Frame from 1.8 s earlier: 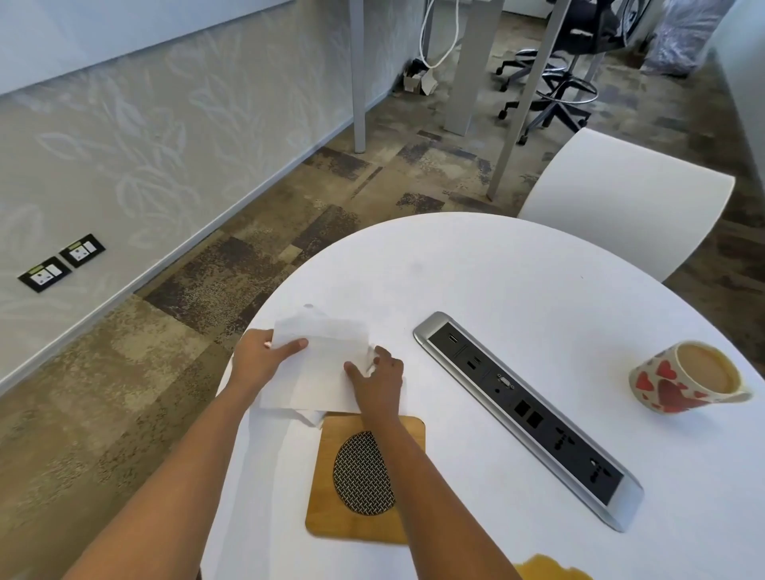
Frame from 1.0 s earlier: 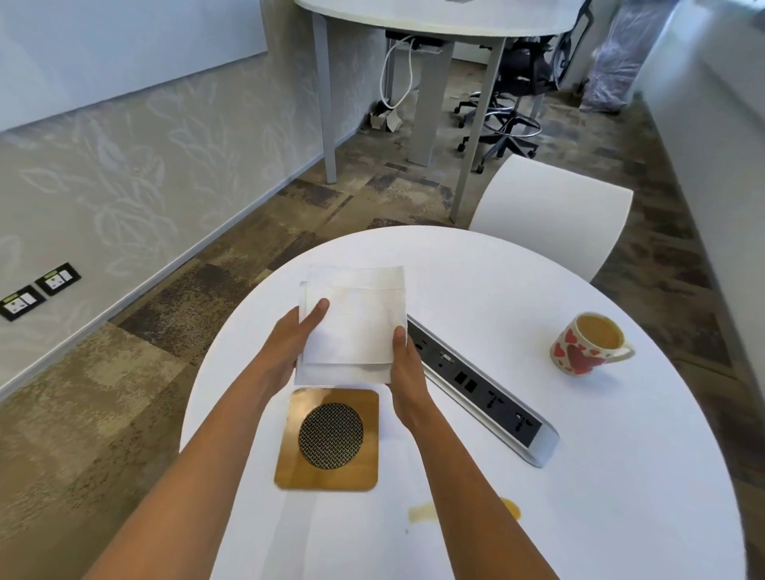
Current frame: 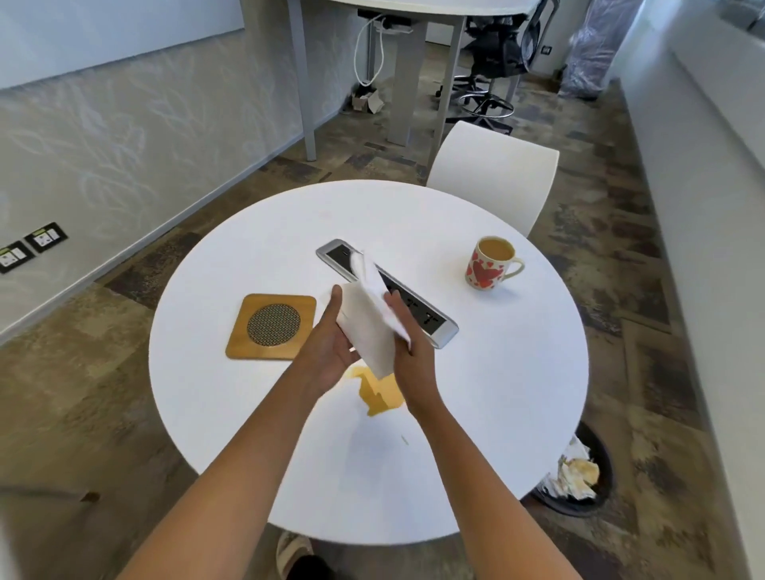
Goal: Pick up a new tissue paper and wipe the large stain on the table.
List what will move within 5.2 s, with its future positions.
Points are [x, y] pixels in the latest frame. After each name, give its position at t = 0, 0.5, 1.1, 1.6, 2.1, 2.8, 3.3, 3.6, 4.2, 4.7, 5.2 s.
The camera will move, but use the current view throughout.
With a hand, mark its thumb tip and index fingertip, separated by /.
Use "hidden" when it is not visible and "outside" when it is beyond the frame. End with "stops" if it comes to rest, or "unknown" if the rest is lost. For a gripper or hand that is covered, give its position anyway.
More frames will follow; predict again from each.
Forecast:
white tissue paper: [371, 317] [367, 344] [443, 349] [373, 370] [319, 423] [359, 420] [379, 401] [374, 405] [355, 396] [392, 377] [369, 357]
left hand: [343, 288]/[371, 298] [361, 326]/[377, 321] [314, 354]/[317, 341] [290, 382]/[292, 360] [285, 380]/[285, 356] [284, 380]/[286, 357] [279, 378]/[282, 354] [281, 378]/[282, 355] stops
right hand: [396, 332]/[385, 302] [366, 342]/[376, 313] [449, 381]/[456, 340] [370, 378]/[367, 347] [331, 434]/[304, 414] [365, 442]/[357, 403] [391, 399]/[398, 380] [391, 410]/[377, 384] [353, 430]/[359, 401] [392, 375]/[382, 347] [382, 374]/[371, 335]

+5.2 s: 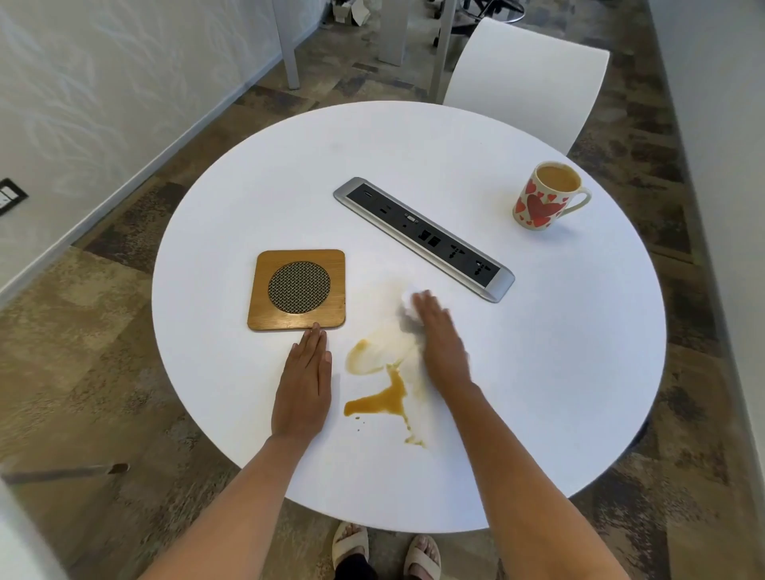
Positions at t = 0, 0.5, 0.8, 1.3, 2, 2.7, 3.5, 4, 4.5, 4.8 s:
white tissue paper: [418, 318] [373, 431] [433, 366] [357, 472] [466, 382] [490, 388] [341, 384] [389, 355] [345, 444] [403, 456]
left hand: [324, 354]/[322, 328] [305, 344]/[311, 323] [308, 358]/[313, 336] [298, 372]/[308, 351] [305, 376]/[311, 354] [309, 378]/[311, 354] [302, 375]/[304, 348] [300, 377]/[303, 349] [297, 375]/[301, 347] [309, 381]/[309, 355]
right hand: [435, 336]/[419, 292] [346, 429]/[307, 412] [441, 368]/[421, 332] [327, 473]/[294, 437] [469, 381]/[465, 362] [439, 376]/[446, 338] [335, 369]/[327, 335] [388, 345]/[377, 309] [315, 453]/[291, 430] [380, 457]/[347, 433]

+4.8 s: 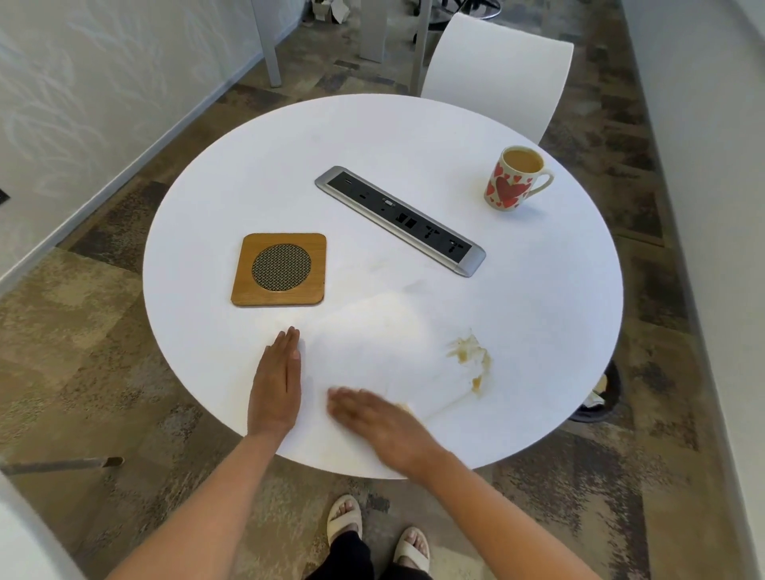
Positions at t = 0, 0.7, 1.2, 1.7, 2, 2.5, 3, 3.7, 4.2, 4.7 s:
white tissue paper: [382, 413] [489, 397] [452, 438] [551, 335] [511, 360] [527, 348] [416, 332] [357, 329] [540, 312] [554, 367]
left hand: [295, 350]/[294, 328] [325, 384]/[318, 358] [326, 384]/[319, 358] [326, 385]/[318, 359] [328, 384]/[319, 359] [329, 385]/[319, 357] [306, 371]/[301, 346] [302, 360]/[296, 336] [325, 351]/[322, 327] [327, 354]/[323, 329]
right hand: [362, 414]/[331, 395] [489, 401]/[477, 351] [445, 451]/[417, 422] [560, 325]/[563, 300] [552, 331]/[542, 310] [496, 367]/[511, 329] [406, 352]/[389, 326] [353, 343]/[337, 321] [537, 329]/[536, 294] [546, 399]/[550, 351]

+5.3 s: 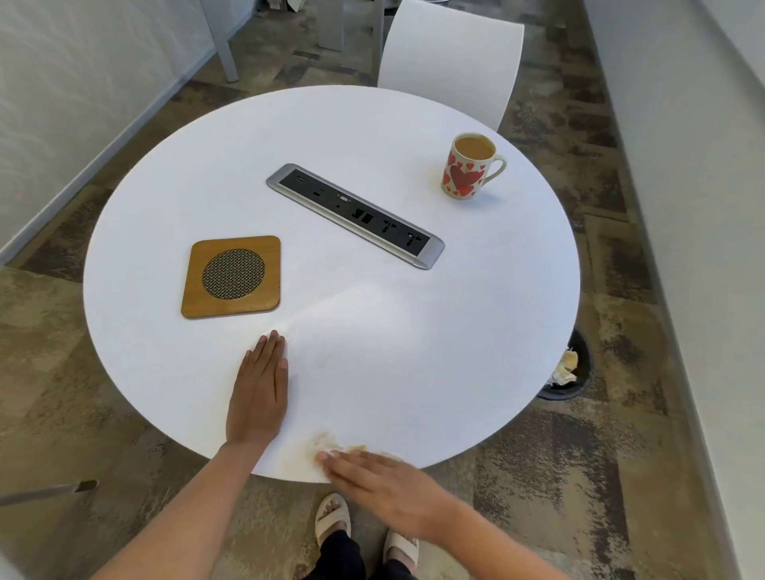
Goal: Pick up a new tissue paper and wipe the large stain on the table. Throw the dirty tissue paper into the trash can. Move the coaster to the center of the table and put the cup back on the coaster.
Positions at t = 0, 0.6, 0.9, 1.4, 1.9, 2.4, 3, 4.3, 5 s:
white tissue paper: [347, 456] [467, 319] [404, 315] [341, 319] [367, 290] [424, 261] [521, 247] [565, 323] [565, 323]
left hand: [282, 361]/[280, 336] [278, 357]/[279, 335] [271, 354]/[275, 330] [278, 314]/[292, 303] [353, 270]/[350, 242] [415, 244]/[435, 238] [494, 228]/[504, 210] [508, 245]/[503, 234] [434, 233]/[435, 226]
right hand: [369, 488]/[327, 463] [467, 338]/[465, 298] [391, 339]/[385, 300] [342, 302]/[343, 287] [370, 286]/[365, 274] [449, 241]/[437, 230] [551, 229]/[549, 227] [650, 300]/[641, 284] [510, 206]/[505, 208]

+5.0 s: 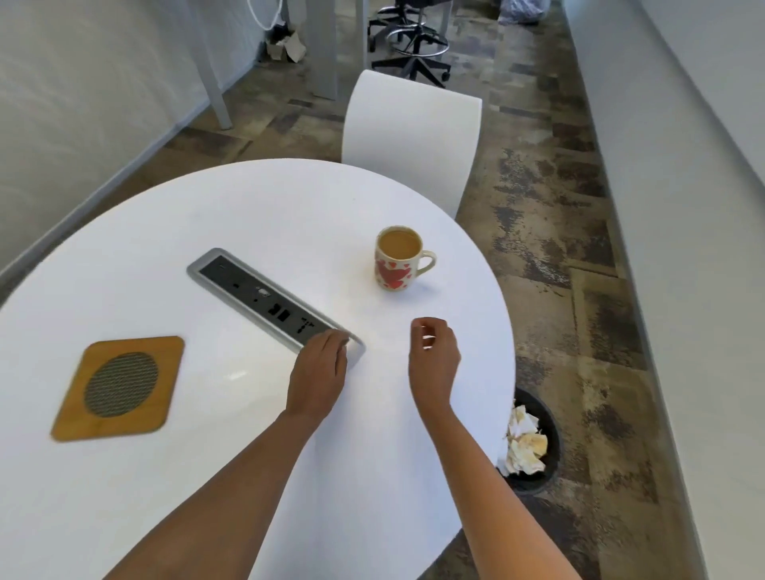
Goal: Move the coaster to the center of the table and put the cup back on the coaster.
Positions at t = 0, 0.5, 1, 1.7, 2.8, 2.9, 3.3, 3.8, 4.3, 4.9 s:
square wooden coaster with mesh center: [121, 385] [121, 385] [139, 383] [183, 386] [286, 423] [284, 424] [290, 428] stops
left hand: [339, 347]/[346, 336] [151, 361]/[152, 346] [64, 388]/[61, 376] [103, 390]/[122, 389] [213, 415]/[232, 418] [217, 406]/[225, 400] [298, 304]/[296, 286] [378, 259]/[364, 231] [408, 270]/[391, 230] [403, 265]/[384, 230]
right hand: [421, 322]/[418, 322] [215, 348]/[220, 344] [162, 380]/[185, 365] [206, 380]/[220, 368] [325, 421]/[332, 414] [331, 406]/[340, 398] [397, 280]/[406, 278] [434, 244]/[439, 248] [435, 245]/[429, 259] [428, 243]/[422, 256]

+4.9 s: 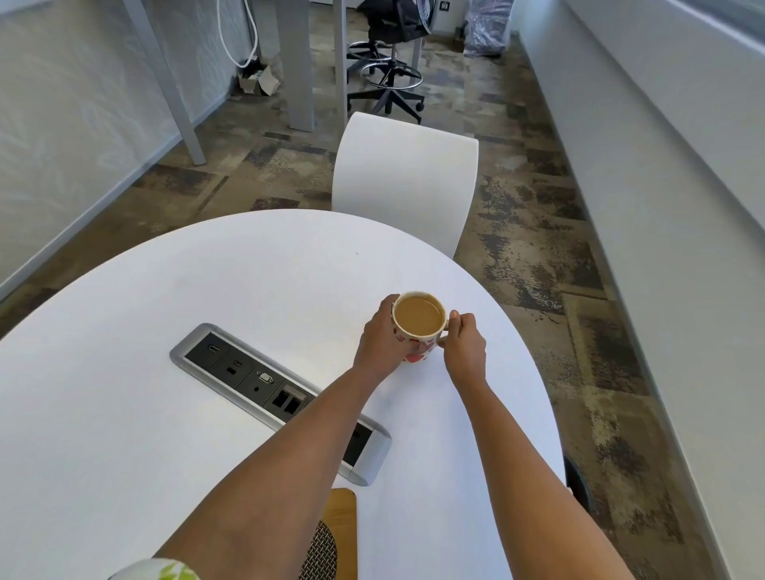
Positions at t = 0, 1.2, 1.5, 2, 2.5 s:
mug with red hearts: [418, 325] [307, 490] [294, 526] [295, 535] [294, 540]
left hand: [431, 342]/[405, 300] [316, 557]/[279, 473] outside/[262, 511] outside/[261, 522] outside/[263, 521]
right hand: [454, 312]/[446, 325] [357, 476]/[351, 496] [344, 516]/[338, 540] [343, 530]/[335, 544] [342, 536]/[329, 547]

